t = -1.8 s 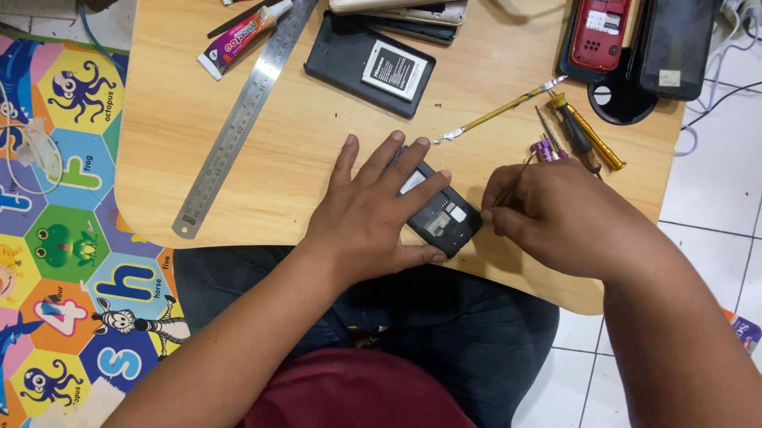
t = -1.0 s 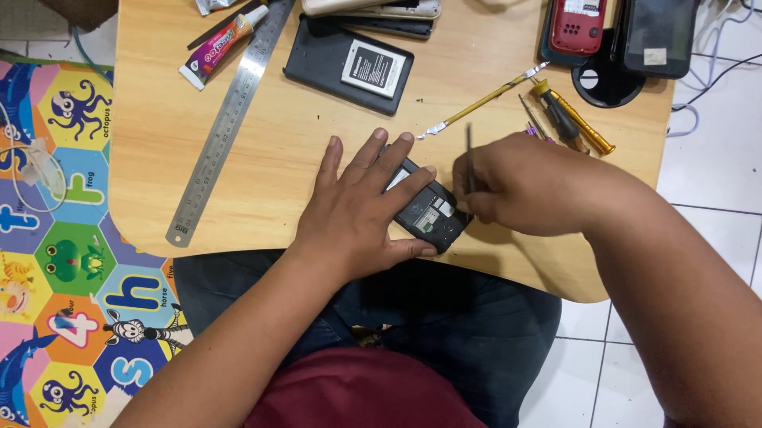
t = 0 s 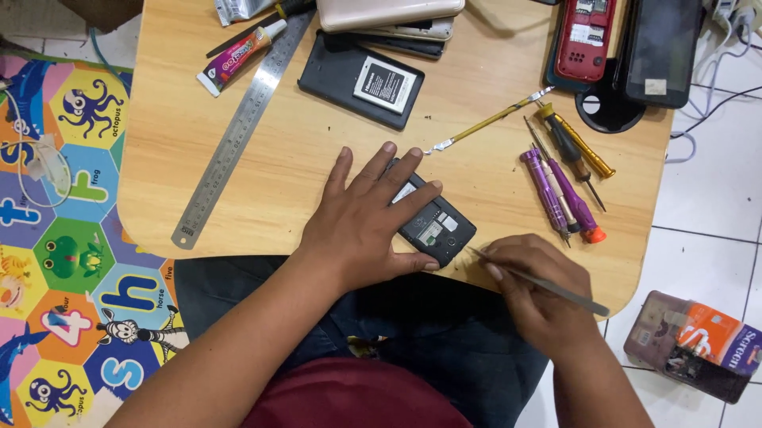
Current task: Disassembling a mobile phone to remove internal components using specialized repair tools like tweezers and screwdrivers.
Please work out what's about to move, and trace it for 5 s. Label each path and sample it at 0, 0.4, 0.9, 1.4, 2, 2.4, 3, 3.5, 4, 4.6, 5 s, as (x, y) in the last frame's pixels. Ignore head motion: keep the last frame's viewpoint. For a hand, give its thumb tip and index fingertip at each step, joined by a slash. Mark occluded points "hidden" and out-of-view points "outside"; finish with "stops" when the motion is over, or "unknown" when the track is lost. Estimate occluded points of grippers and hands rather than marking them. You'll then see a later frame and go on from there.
black smartphone without back cover: (426, 214) (426, 213) (426, 213) (427, 214) (425, 220) (425, 220) (430, 223) (421, 248) (408, 229) (400, 215) (405, 232)
metal tweezers: (539, 282) (535, 278) (530, 258) (536, 277) (475, 190) (472, 211) (540, 270) (498, 316) (478, 302) (468, 287) (467, 283)
left hand: (432, 266)/(437, 187) (435, 266)/(437, 186) (433, 265)/(437, 187) (433, 265)/(437, 187) (431, 268)/(438, 188) (431, 268)/(438, 188) (432, 268)/(446, 207) (431, 287)/(435, 216) (392, 275)/(424, 194) (374, 243)/(424, 201) (379, 262)/(427, 210)
right hand: (493, 266)/(485, 260) (490, 261)/(483, 259) (485, 251)/(476, 252) (490, 261)/(485, 257) (472, 234)/(471, 244) (484, 252)/(474, 256) (518, 308)/(541, 240) (492, 323)/(486, 305) (477, 330)/(482, 289) (466, 320)/(471, 278) (471, 313)/(473, 276)

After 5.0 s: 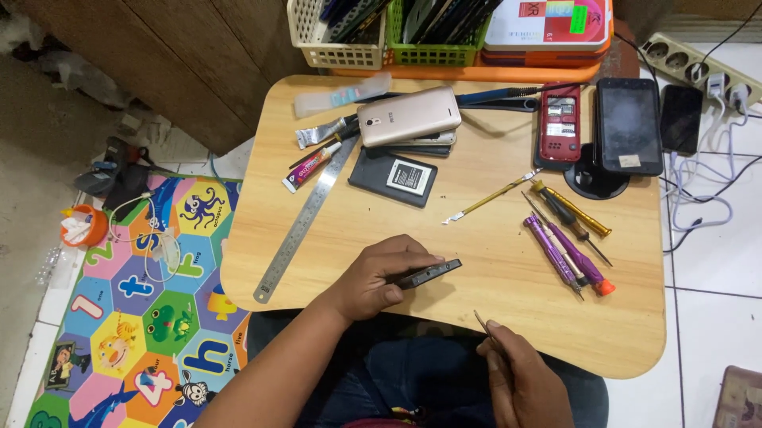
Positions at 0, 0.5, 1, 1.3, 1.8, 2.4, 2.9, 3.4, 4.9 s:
black smartphone without back cover: (420, 275) (418, 283) (415, 271) (419, 270) (425, 284) (414, 287) stops
metal tweezers: (486, 329) (496, 308) (480, 270) stops
yellow-handled double-ended pry tool: (491, 197) (491, 197) (491, 197) (491, 197) (491, 197) (543, 266) (605, 348) (553, 370) (515, 375)
left hand: (399, 293)/(439, 261) (398, 301)/(439, 267) (390, 284)/(436, 264) (394, 286)/(438, 264) (402, 310)/(441, 271) (400, 314)/(435, 271) (406, 311)/(438, 270) (407, 315)/(437, 273) (401, 312)/(436, 274)
right hand: (493, 358)/(491, 323) (506, 329)/(504, 303) (500, 298)/(493, 280) (490, 293)/(493, 279) (523, 244)/(525, 236) (515, 205)/(501, 199) (570, 340)/(564, 327) (490, 334)/(505, 337) (458, 324)/(467, 337)

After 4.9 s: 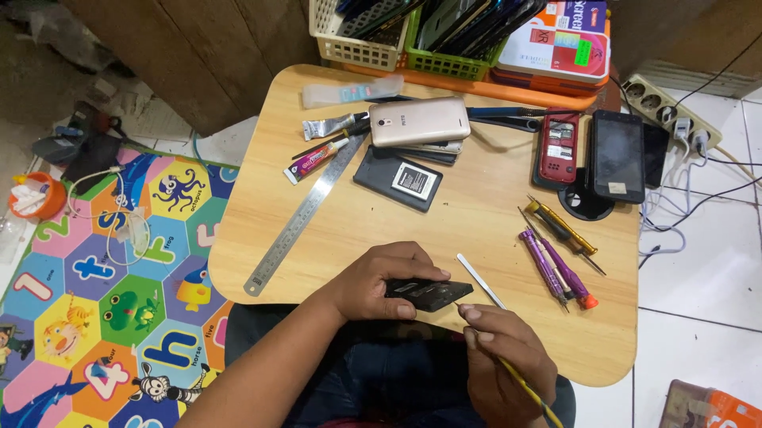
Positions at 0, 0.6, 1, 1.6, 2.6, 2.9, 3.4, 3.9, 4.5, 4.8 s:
yellow-handled double-ended pry tool: (519, 378) (493, 385) (507, 372) (500, 368) (494, 371) (492, 373) (490, 368) (509, 360) (510, 360) (533, 342)
right hand: (468, 327)/(480, 340) (451, 316)/(465, 327) (462, 311)/(481, 330) (454, 307)/(474, 328) (459, 310)/(472, 326) (455, 306)/(472, 327) (451, 307)/(471, 331) (459, 306)/(484, 326) (454, 305)/(482, 324) (462, 300)/(487, 313)

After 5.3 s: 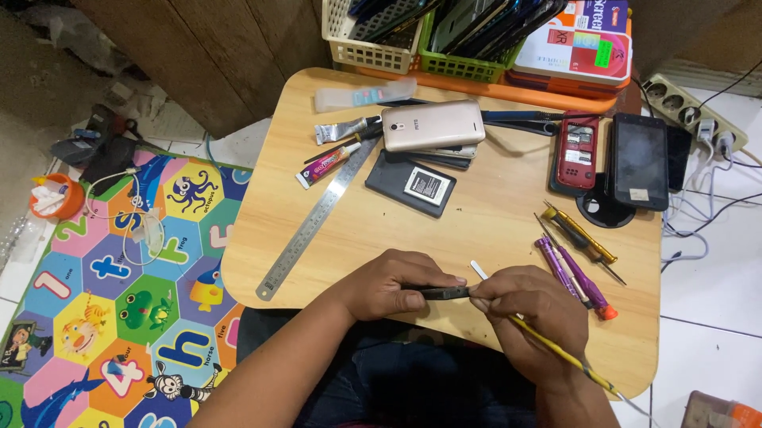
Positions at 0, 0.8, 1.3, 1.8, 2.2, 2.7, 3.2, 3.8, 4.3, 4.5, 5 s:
black smartphone without back cover: (435, 292) (433, 285) (435, 297) (437, 298) (429, 283) (420, 282) (468, 332) (480, 332) (475, 323) (475, 322) (482, 329)
yellow-handled double-ended pry tool: (552, 346) (565, 251) (565, 262) (570, 277) (575, 260) (472, 237) stops
left hand: (424, 300)/(460, 284) (427, 261)/(455, 297) (428, 273)/(454, 310) (432, 276)/(455, 310) (416, 253)/(452, 291) (401, 253)/(445, 278) (464, 314)/(458, 293) (473, 384)/(478, 302) (463, 365)/(474, 297) (464, 365)/(472, 298) (466, 373)/(473, 299)
right hand: (475, 296)/(497, 312) (477, 257)/(500, 254) (479, 273)/(504, 265) (483, 274)/(509, 272) (504, 265)/(518, 251) (505, 270)/(514, 252) (510, 351)/(496, 272) (512, 368)/(516, 285) (505, 345)/(509, 280) (502, 339)/(508, 281) (506, 355)/(513, 291)

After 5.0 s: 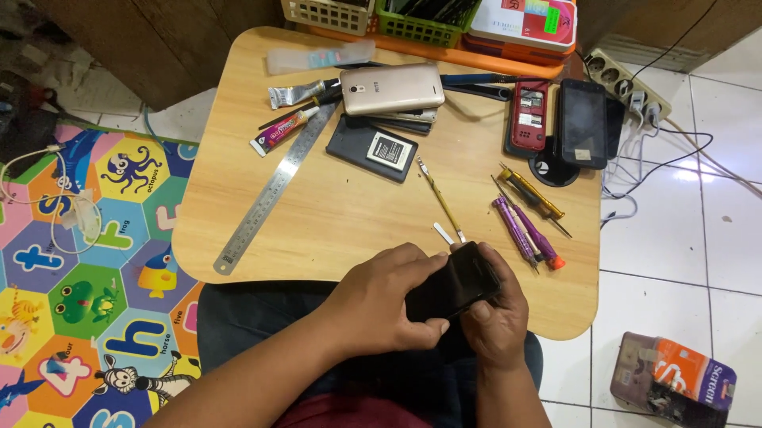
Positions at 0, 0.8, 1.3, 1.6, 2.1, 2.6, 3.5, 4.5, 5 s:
black smartphone without back cover: (452, 285) (469, 297) (462, 302) (448, 308) (451, 311) (433, 330) (424, 324) (457, 302) (481, 321)
left hand: (440, 327)/(444, 258) (456, 322)/(472, 263) (445, 324)/(469, 272) (449, 334)/(468, 280) (442, 320)/(448, 291) (431, 315)/(435, 304) (434, 343)/(425, 308) (470, 338)/(453, 264) (468, 351)/(464, 306)
right hand: (476, 306)/(480, 248) (467, 325)/(479, 266) (457, 331)/(472, 276) (474, 319)/(471, 267) (462, 310)/(461, 269) (453, 324)/(446, 279) (443, 327)/(438, 290) (502, 315)/(482, 262) (531, 325)/(501, 283)

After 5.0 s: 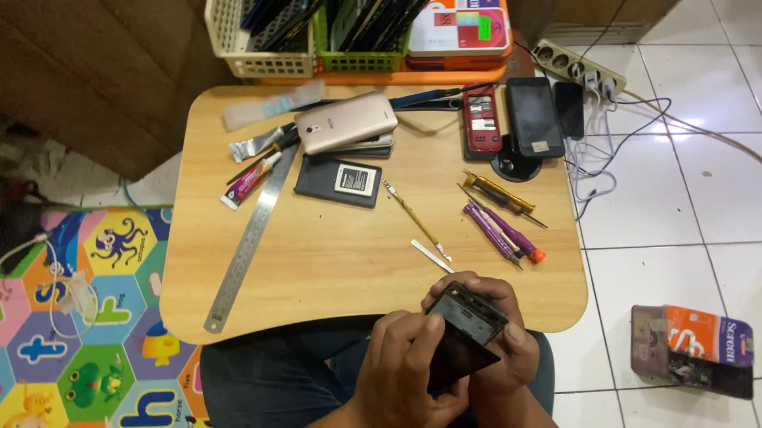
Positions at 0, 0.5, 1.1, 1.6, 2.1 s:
black smartphone without back cover: (460, 334) (434, 322) (416, 317) (424, 314) (433, 317)
left hand: (456, 366)/(437, 324) (430, 356)/(411, 302) (420, 356)/(386, 282) (419, 347)/(403, 296) (431, 357)/(419, 326)
right hand: (508, 328)/(472, 292) (479, 304)/(448, 274) (470, 304)/(454, 281) (472, 302)/(465, 279) (470, 301)/(465, 278)

